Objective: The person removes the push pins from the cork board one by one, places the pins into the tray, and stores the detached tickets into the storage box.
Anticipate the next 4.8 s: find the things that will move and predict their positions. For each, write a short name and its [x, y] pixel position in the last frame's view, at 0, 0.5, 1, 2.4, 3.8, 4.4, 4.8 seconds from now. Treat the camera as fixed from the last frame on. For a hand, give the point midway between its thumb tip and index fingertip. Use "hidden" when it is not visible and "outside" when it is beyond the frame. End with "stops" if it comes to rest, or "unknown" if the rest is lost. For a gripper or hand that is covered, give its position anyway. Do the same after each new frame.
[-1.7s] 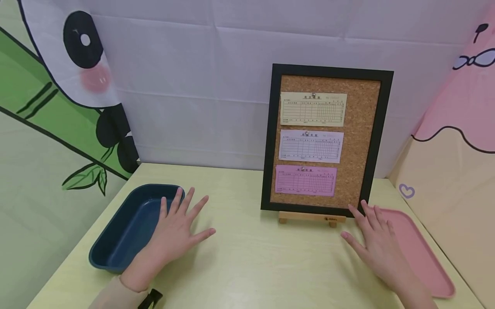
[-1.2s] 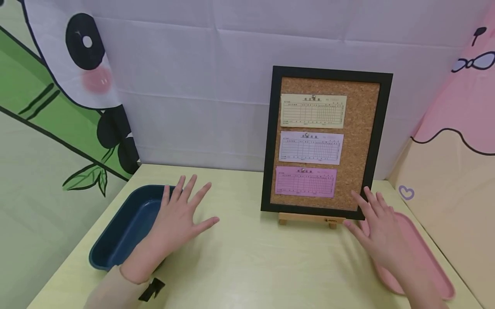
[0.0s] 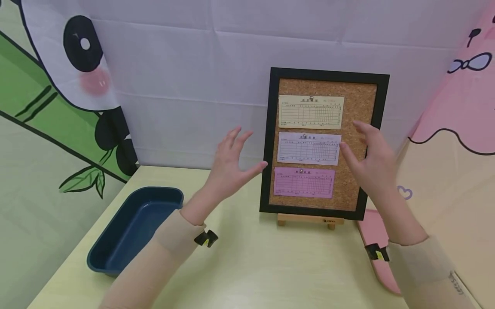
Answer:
left hand: [251, 148] [267, 130] [275, 122] [278, 119] [280, 123] stops
right hand: [339, 133] [321, 109] [316, 96] [307, 97] stops

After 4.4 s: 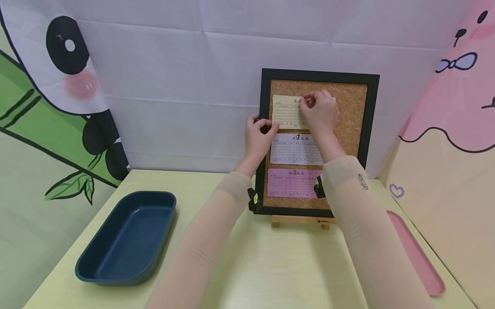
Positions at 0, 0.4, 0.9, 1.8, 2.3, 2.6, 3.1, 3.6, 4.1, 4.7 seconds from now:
yellow paper ticket: [302, 113] [301, 114] [301, 113] [301, 112] [295, 112] [289, 111] [279, 111] [269, 115] [259, 124] [229, 136]
small push pin: [302, 98] [302, 99] [302, 98] [303, 98] [311, 94] [321, 95] [337, 103] [351, 120] [383, 138] [406, 162]
left hand: [269, 125] [269, 125] [269, 125] [267, 126] [259, 125] [256, 124] [245, 123] [233, 128] [218, 138] [186, 150]
right hand: [297, 98] [298, 99] [298, 98] [299, 98] [306, 94] [317, 94] [334, 102] [349, 119] [381, 137] [403, 162]

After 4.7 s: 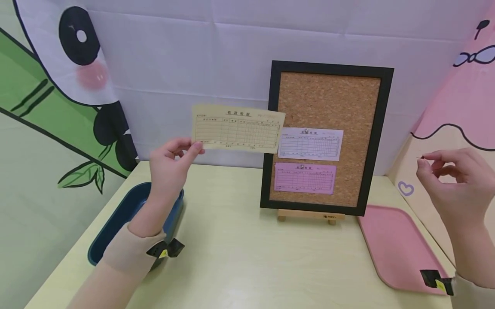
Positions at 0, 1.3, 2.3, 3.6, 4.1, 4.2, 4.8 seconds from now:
yellow paper ticket: [238, 129] [169, 162] [140, 190] [147, 225] [149, 228] [149, 228] [153, 230]
small push pin: [420, 159] [418, 197] [408, 220] [389, 234] [387, 237] stops
left hand: [195, 143] [125, 173] [97, 190] [125, 205] [134, 205] [135, 205] [146, 204]
right hand: [416, 159] [413, 199] [403, 224] [382, 234] [379, 238] stops

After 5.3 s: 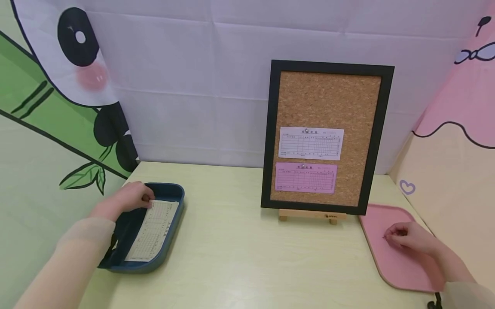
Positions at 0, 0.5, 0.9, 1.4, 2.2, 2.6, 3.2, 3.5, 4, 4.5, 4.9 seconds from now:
left hand: [148, 204] [152, 197] [155, 184] [159, 177] [186, 174] [204, 173] [228, 165] [238, 163] [256, 159] [266, 153] [271, 146]
right hand: [379, 236] [384, 231] [391, 218] [396, 206] [389, 190] [381, 182] [366, 168] [355, 160] [332, 148] [314, 135] [305, 133]

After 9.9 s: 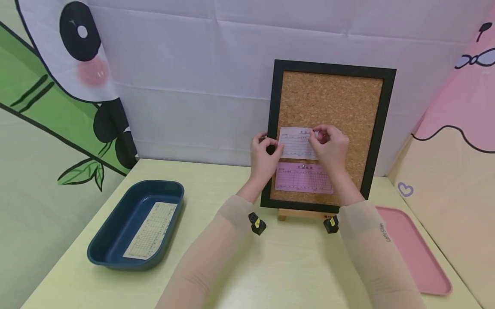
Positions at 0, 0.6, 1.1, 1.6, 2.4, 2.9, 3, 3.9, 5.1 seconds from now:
white paper ticket: [309, 143] [299, 143] [292, 146] [285, 147] [268, 154] [247, 159] [238, 161] [183, 177] [140, 197]
small push pin: [312, 130] [322, 130] [338, 129] [352, 139] [383, 160] [402, 176] [408, 180] [423, 201] [404, 220]
left hand: [274, 146] [265, 146] [260, 147] [250, 148] [226, 155] [202, 161] [193, 163] [136, 178] [100, 185]
right hand: [306, 131] [316, 130] [333, 130] [347, 139] [379, 161] [397, 179] [402, 182] [416, 204] [397, 222]

